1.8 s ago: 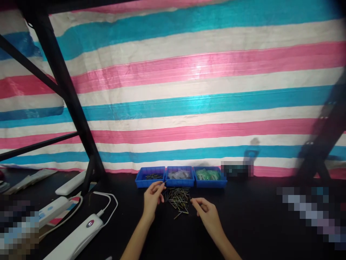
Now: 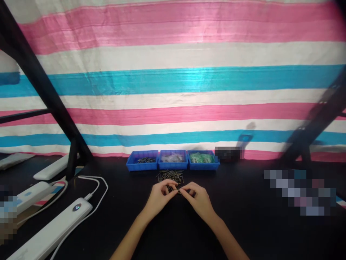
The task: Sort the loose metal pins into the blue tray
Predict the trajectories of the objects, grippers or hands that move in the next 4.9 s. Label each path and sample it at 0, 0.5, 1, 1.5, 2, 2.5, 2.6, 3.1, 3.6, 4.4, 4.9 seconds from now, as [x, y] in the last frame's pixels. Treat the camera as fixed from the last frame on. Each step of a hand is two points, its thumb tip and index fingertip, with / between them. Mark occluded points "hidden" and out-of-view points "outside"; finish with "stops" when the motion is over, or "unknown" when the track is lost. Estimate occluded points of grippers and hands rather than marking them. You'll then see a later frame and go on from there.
thin metal pin: [178, 191] [178, 190] [155, 168] hidden hidden hidden hidden hidden hidden hidden hidden
thin metal pin: hidden hidden [176, 194] [176, 193] [177, 194] [177, 190] [176, 189] [179, 189] [149, 169] hidden hidden
left hand: [178, 191]/[178, 185] [178, 189]/[178, 190] [157, 167]/[155, 164] [172, 187]/[172, 186] [177, 195]/[177, 195] [176, 189]/[176, 188] [176, 188]/[175, 188] [179, 194]/[178, 193] [151, 171]/[150, 166] [149, 169]/[143, 158] [168, 193]/[168, 190]
right hand: [182, 190]/[181, 192] [179, 192]/[178, 196] [183, 189]/[181, 189] [181, 195]/[180, 194] [180, 194]/[179, 195] [178, 195]/[177, 197] [179, 193]/[178, 197] [181, 188]/[180, 188] [182, 188]/[181, 189] [179, 192]/[178, 192] [179, 197]/[176, 196]

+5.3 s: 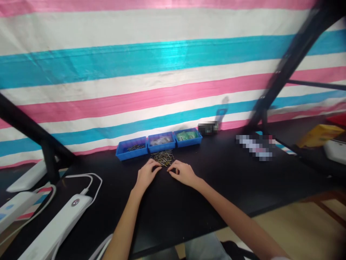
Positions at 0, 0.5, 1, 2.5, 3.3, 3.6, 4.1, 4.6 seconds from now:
thin metal pin: hidden hidden hidden [169, 163] [188, 169] [188, 180] [182, 182] hidden
left hand: [161, 167]/[162, 167] [161, 167]/[162, 168] [161, 168]/[161, 167] [168, 163]/[167, 161] [172, 186]/[169, 177] [170, 196]/[161, 187] [173, 191]/[159, 181] [172, 187]/[159, 178]
right hand: [172, 173]/[169, 172] [172, 174]/[169, 173] [172, 174]/[169, 173] [170, 167]/[169, 167] [191, 173]/[186, 170] [192, 183]/[190, 181] [186, 185]/[184, 179] [177, 186]/[184, 170]

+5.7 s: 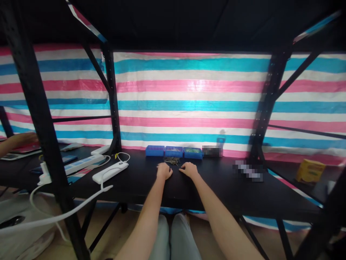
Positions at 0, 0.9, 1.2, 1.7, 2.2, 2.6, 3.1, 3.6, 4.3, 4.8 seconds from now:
thin metal pin: hidden hidden hidden [178, 160] [178, 159] [178, 159] [157, 149] hidden hidden hidden
left hand: [172, 169]/[166, 167] [179, 165]/[180, 166] [182, 168]/[182, 169] [181, 166]/[182, 168] [179, 159]/[179, 161] [178, 157]/[178, 159] [158, 149]/[156, 149] [159, 148]/[155, 145] [173, 162]/[174, 164] [173, 164]/[175, 164]
right hand: [180, 169]/[181, 168] [191, 166]/[190, 163] [188, 163]/[188, 165] [179, 159]/[178, 160] [180, 158]/[179, 160] [177, 160]/[178, 164] [178, 160]/[178, 163] [176, 164]/[177, 161] [177, 162]/[177, 162] [179, 159]/[178, 160]

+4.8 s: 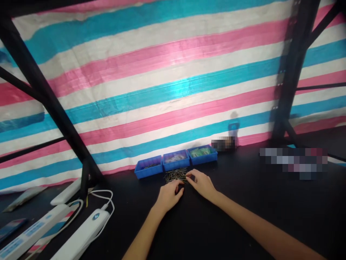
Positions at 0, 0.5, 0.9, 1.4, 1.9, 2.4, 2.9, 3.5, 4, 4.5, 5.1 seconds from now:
thin metal pin: hidden hidden [183, 181] [184, 180] [183, 178] [184, 181] [183, 177] [154, 166] hidden hidden hidden
left hand: [182, 189]/[184, 186] [182, 189]/[184, 185] [182, 189]/[184, 186] [183, 181]/[183, 186] [182, 180]/[183, 182] [187, 185]/[189, 185] [183, 178]/[183, 178] [155, 169]/[154, 166] [153, 168]/[147, 162] [181, 190]/[180, 187] [178, 186]/[177, 185]
right hand: [188, 178]/[187, 178] [188, 181]/[186, 179] [187, 184]/[184, 181] [185, 183]/[182, 180] [186, 179]/[185, 180] [184, 181]/[184, 183] [186, 177]/[188, 180] [185, 178]/[186, 180] [185, 179]/[186, 182] [184, 180]/[185, 183] [184, 187]/[184, 190]

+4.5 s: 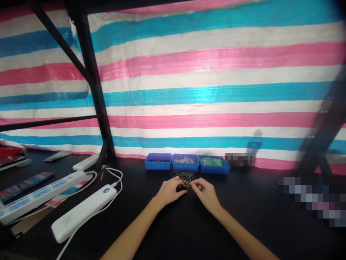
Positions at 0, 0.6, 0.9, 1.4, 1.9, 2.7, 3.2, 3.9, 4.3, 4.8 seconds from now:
thin metal pin: hidden hidden [186, 189] [185, 189] [187, 182] [192, 183] [190, 179] [193, 183] [187, 176] [161, 163]
left hand: [186, 191]/[185, 189] [184, 187]/[183, 185] [185, 188]/[183, 188] [183, 187]/[185, 186] [185, 181]/[185, 182] [193, 183]/[192, 182] [190, 178]/[188, 178] [196, 186]/[194, 187] [188, 176]/[186, 177] [163, 164]/[162, 160]
right hand: [192, 183]/[191, 186] [190, 189]/[189, 192] [190, 192]/[188, 193] [190, 191]/[186, 191] [192, 190]/[188, 185] [191, 188]/[191, 191] [193, 181]/[192, 183] stops

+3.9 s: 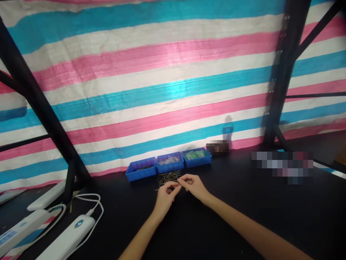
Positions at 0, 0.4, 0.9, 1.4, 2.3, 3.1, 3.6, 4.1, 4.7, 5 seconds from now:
thin metal pin: [179, 183] [172, 178] [143, 171] hidden hidden hidden hidden hidden hidden hidden
left hand: [182, 185]/[181, 186] [172, 178]/[171, 179] [145, 172]/[144, 167] [151, 174]/[146, 166] [167, 189]/[168, 189] [168, 182]/[166, 183] [172, 190]/[170, 189] [171, 184]/[171, 184] [177, 195]/[177, 194] [178, 200]/[177, 194]
right hand: [178, 180]/[179, 182] [178, 181]/[179, 183] [179, 183]/[180, 182] [178, 184]/[180, 183] [178, 185]/[177, 186] [177, 194]/[175, 186] [178, 194]/[174, 187] [178, 195]/[173, 189] stops

